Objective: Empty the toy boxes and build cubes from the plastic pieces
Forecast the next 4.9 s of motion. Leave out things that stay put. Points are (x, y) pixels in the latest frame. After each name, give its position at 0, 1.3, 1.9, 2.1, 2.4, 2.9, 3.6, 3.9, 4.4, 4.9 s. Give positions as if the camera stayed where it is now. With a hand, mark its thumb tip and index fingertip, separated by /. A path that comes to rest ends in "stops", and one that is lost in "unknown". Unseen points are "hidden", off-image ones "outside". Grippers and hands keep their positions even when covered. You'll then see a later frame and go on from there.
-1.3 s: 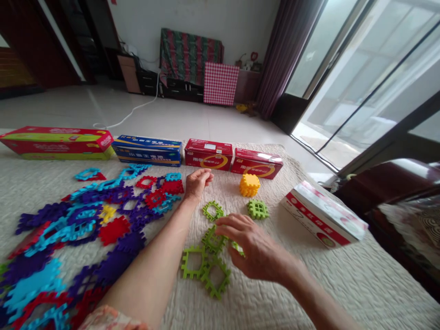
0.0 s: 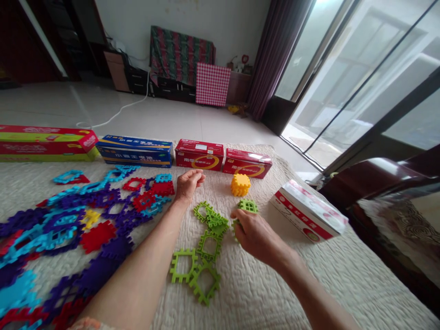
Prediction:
green lattice plastic piece: (236, 229) (248, 205) (248, 208) (248, 205) (248, 205) (248, 205) (248, 205) (248, 205) hidden hidden
solid green square piece: (217, 223) (217, 223) (217, 223) (217, 223) (209, 220) (210, 216) (221, 235) (229, 225) (249, 206) (247, 205)
right hand: (237, 223)/(231, 223) (257, 214)/(248, 201) (248, 213)/(238, 204) (230, 228)/(221, 228) (223, 232)/(211, 229) (225, 218)/(218, 218) (224, 248)/(220, 226) (236, 236)/(225, 216) (258, 215)/(246, 195) (254, 217)/(242, 195)

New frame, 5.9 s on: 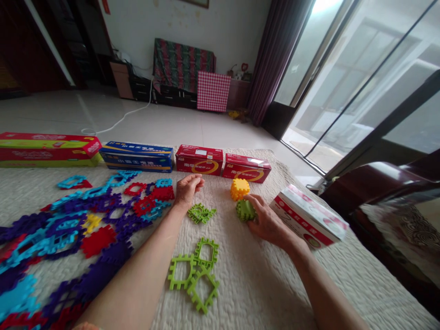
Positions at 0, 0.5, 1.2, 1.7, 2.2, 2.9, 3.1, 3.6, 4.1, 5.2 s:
green arch-window piece: (206, 252) (206, 252) (206, 252) (209, 247) (219, 234) (214, 239) (215, 239) (221, 245) (251, 211) (246, 208)
green open frame piece: (199, 214) (199, 214) (199, 214) (201, 216) (202, 216) (189, 205) (202, 223) (207, 223) stops
left hand: (201, 178)/(202, 176) (204, 190)/(206, 187) (194, 223)/(202, 213) (196, 219)/(201, 211) (195, 218)/(201, 211) (183, 211)/(187, 200) (182, 212)/(189, 205) (193, 220)/(206, 217) stops
right hand: (253, 221)/(243, 198) (235, 230)/(226, 213) (214, 244)/(209, 232) (216, 240)/(212, 237) (222, 236)/(220, 232) (220, 248)/(213, 234) (220, 248)/(213, 234) (221, 248)/(215, 233) (257, 218)/(249, 204) (244, 212)/(248, 195)

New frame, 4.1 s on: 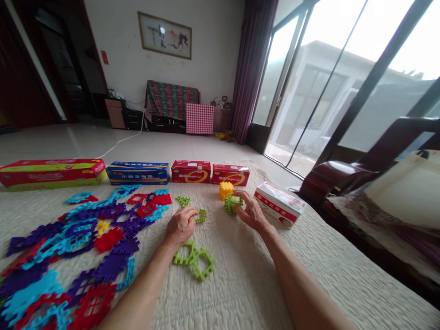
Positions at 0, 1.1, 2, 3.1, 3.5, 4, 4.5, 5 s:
green open frame piece: (199, 216) (200, 216) (200, 216) (195, 223) (204, 220) (232, 200) stops
left hand: (190, 217)/(199, 214) (191, 217)/(200, 214) (191, 219)/(199, 213) (188, 206)/(194, 208) (189, 207)/(193, 210) (190, 208)/(193, 214) (185, 205)/(191, 209) (187, 224)/(193, 216)
right hand: (240, 207)/(232, 196) (230, 206)/(232, 192) (230, 206)/(228, 194) (200, 235)/(192, 218) (207, 227)/(200, 214) (233, 204)/(230, 191) (214, 223)/(208, 218) (199, 271)/(200, 244)

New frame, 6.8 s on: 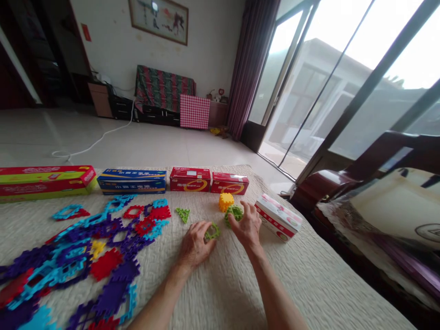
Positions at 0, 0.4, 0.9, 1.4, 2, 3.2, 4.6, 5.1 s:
green square frame piece: (212, 232) (205, 223) (204, 226) (200, 231) (234, 209) (234, 214) stops
small green triangle piece: (183, 214) (183, 214) (183, 214) (183, 214) (183, 214) (183, 214) (205, 245) (205, 246)
left hand: (211, 238)/(212, 223) (204, 231)/(202, 211) (198, 232)/(199, 210) (190, 221)/(192, 211) (192, 222)/(193, 212) (185, 231)/(191, 221) (171, 240)/(180, 230) (179, 234)/(186, 228)
right hand: (232, 213)/(240, 201) (219, 229)/(209, 219) (215, 233)/(208, 223) (199, 235)/(201, 229) (228, 207)/(234, 199) (206, 233)/(203, 223) (213, 258)/(200, 235) (213, 250)/(200, 243)

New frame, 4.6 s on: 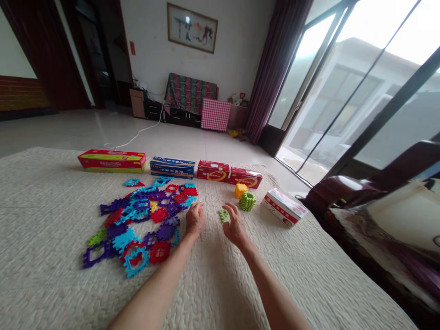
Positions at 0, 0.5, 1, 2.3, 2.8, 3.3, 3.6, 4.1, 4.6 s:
small green triangle piece: (224, 215) (223, 218) (242, 200) (248, 195) stops
left hand: (199, 209)/(205, 205) (204, 208)/(209, 205) (205, 205)/(210, 203) (203, 207)/(209, 206) (202, 221)/(209, 218) (202, 222)/(209, 218) (203, 222)/(210, 217) (200, 221)/(209, 217) (199, 219)/(208, 214)
right hand: (229, 225)/(221, 208) (229, 222)/(219, 215) (244, 204)/(237, 198) (222, 218)/(216, 215) (236, 212)/(231, 204) (244, 195)/(248, 188) (243, 194)/(248, 187) (228, 209)/(225, 201) (223, 219)/(218, 212)

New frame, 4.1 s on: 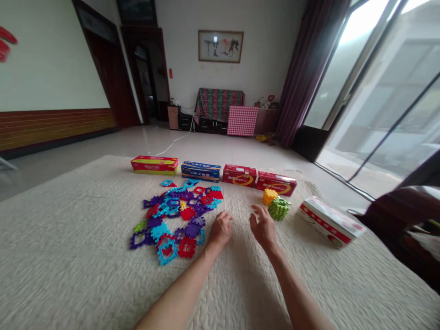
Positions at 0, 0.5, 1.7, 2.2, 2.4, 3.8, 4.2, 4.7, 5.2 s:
pile of purple, blue and red plastic pieces: (177, 216) (177, 216) (177, 216) (177, 216) (172, 214) (169, 226) (169, 225) (177, 223) (177, 223)
left hand: (225, 224)/(234, 222) (224, 223)/(233, 218) (187, 190)/(194, 185) (166, 183)/(168, 178) (167, 187)/(171, 182) (160, 195)/(162, 192) (152, 206)/(154, 203) (168, 201)/(171, 199) (167, 203)/(171, 200)
right hand: (254, 215)/(251, 206) (249, 226)/(244, 217) (240, 218)/(237, 215) (186, 190)/(180, 186) (179, 184)/(174, 183) (204, 213)/(203, 210) (181, 255)/(185, 223) (197, 235)/(194, 218) (188, 235)/(188, 222)

